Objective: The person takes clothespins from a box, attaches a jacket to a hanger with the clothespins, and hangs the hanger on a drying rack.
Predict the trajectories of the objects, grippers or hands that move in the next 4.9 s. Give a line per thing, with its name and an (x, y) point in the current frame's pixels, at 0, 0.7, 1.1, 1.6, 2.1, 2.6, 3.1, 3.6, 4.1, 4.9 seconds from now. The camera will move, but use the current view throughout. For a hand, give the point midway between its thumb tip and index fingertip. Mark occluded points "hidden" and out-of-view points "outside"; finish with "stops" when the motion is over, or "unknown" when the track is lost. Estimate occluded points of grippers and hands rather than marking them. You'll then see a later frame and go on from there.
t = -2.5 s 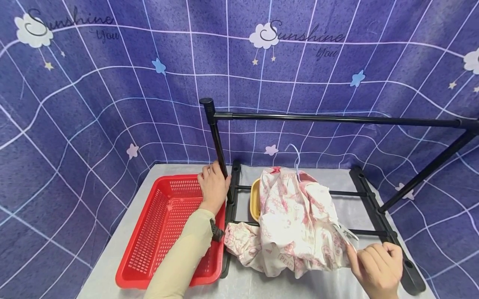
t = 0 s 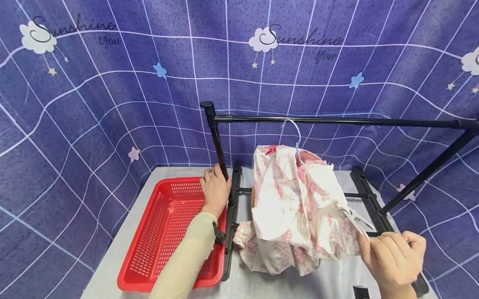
right hand: (363, 238) (364, 234) (363, 230) (363, 226) (362, 225) (360, 226) (358, 229) (354, 232) (348, 233) (339, 231)

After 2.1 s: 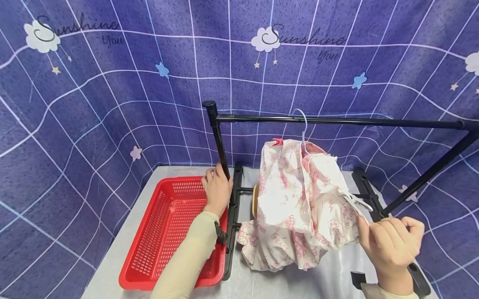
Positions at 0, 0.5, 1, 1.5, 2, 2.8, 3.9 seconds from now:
right hand: (364, 225) (362, 227) (360, 229) (356, 232) (351, 234) (341, 231) unknown

